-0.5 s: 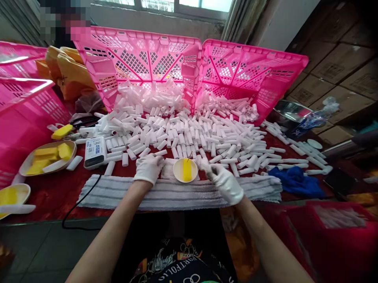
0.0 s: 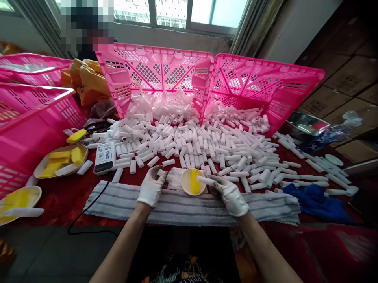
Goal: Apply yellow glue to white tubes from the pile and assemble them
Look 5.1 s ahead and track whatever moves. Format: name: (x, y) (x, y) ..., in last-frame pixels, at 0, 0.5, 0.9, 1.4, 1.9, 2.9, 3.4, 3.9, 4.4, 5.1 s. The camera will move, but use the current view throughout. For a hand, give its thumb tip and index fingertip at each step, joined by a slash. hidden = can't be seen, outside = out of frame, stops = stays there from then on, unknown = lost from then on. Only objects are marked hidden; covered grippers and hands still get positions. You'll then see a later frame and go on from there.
white plastic tube: (207, 181) (201, 184) (200, 188) (202, 190) (212, 197) hidden hidden hidden hidden hidden
short white tube cap: (161, 173) (171, 175) (175, 177) (171, 175) (196, 197) hidden hidden hidden hidden hidden
white plastic tube: hidden hidden hidden (231, 178) (231, 178) (232, 179) (209, 181) (201, 177) (201, 186) (212, 188)
short white tube cap: hidden hidden hidden hidden hidden hidden (178, 173) (177, 173) (178, 173) (191, 188)
left hand: (167, 171)/(162, 167) (175, 177)/(171, 173) (178, 180)/(175, 172) (176, 178)/(172, 172) (205, 202)/(203, 194) (174, 164)/(171, 158) (181, 174)/(179, 167) (180, 175)/(178, 168) (181, 176)/(178, 168) (193, 190)/(191, 183)
right hand: (213, 180)/(208, 176) (203, 186)/(202, 180) (202, 190)/(202, 183) (203, 190)/(204, 192) (218, 187)/(218, 192) (228, 178)/(229, 181) (219, 175)/(213, 173) (204, 180)/(203, 176) (204, 188)/(203, 183) (219, 183)/(215, 185)

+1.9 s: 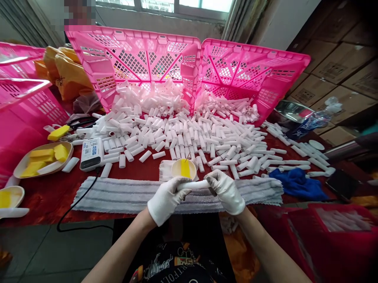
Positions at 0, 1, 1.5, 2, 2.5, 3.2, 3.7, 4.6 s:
white plastic tube: (220, 167) (220, 167) (197, 170) (190, 168) (190, 175) (199, 177) (197, 194) (216, 206)
short white tube cap: hidden hidden (167, 165) (167, 165) (168, 165) (180, 178) (184, 193) hidden
left hand: (192, 190)/(191, 183) (164, 157)/(161, 151) (170, 166)/(168, 159) (169, 167)/(168, 160) (170, 167)/(168, 161) (181, 180)/(180, 173) (181, 177)/(182, 192) (206, 189)/(210, 204)
right hand: (205, 176)/(206, 180) (217, 167)/(218, 170) (207, 165)/(202, 164) (194, 171)/(193, 166) (193, 178)/(193, 174) (206, 172)/(204, 174) (205, 184)/(206, 191) (223, 192)/(223, 204)

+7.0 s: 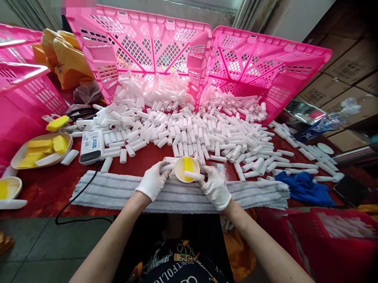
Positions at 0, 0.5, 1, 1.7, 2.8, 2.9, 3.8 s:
white plastic tube: (194, 175) (193, 177) (200, 187) (234, 219) hidden hidden hidden
short white tube cap: (168, 167) (168, 173) (182, 187) (223, 220) hidden hidden hidden
white plastic tube: hidden hidden hidden hidden (193, 166) (194, 167) (194, 174)
left hand: (170, 170)/(169, 163) (173, 174)/(171, 168) (190, 193)/(188, 182) (189, 184)/(192, 180) (170, 163)/(167, 159) (172, 167)/(168, 161) (172, 171)/(170, 164)
right hand: (197, 178)/(198, 169) (194, 181)/(195, 173) (208, 176)/(206, 179) (231, 202)/(239, 216) (196, 168)/(194, 163) (196, 168)/(194, 162) (194, 177)/(195, 174)

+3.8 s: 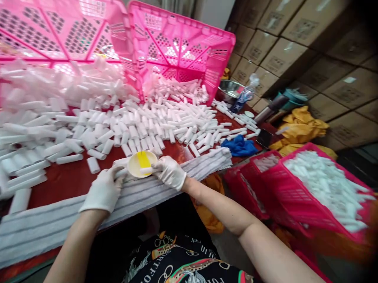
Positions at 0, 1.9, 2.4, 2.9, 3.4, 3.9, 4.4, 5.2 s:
white plastic tube: hidden hidden (151, 158) (151, 163) (152, 168) (154, 171) (151, 174) (168, 196)
short white tube cap: (93, 165) hidden (120, 164) (126, 166) (126, 166) (126, 165) (140, 180) hidden
left hand: (126, 174)/(123, 168) (94, 164)/(76, 163) (118, 160)/(120, 157) (124, 164)/(122, 162) (125, 164)/(123, 162) (123, 164)/(122, 162) (140, 184)/(139, 176) (158, 185)/(165, 196)

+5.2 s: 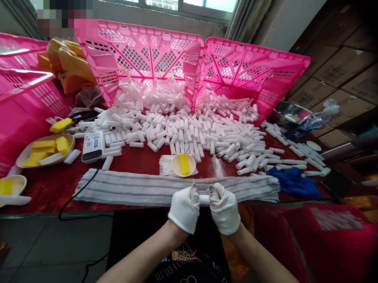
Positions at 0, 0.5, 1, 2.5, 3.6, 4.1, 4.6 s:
white plastic tube: hidden hidden (222, 159) (189, 169) (196, 193) hidden hidden
short white tube cap: hidden hidden (159, 156) (168, 159) (188, 192) hidden hidden
left hand: (198, 186)/(201, 199) (148, 148)/(154, 143) (163, 157)/(162, 152) (171, 160)/(169, 155) (191, 178)/(193, 193) (163, 156)/(169, 149) (164, 153)/(164, 149)

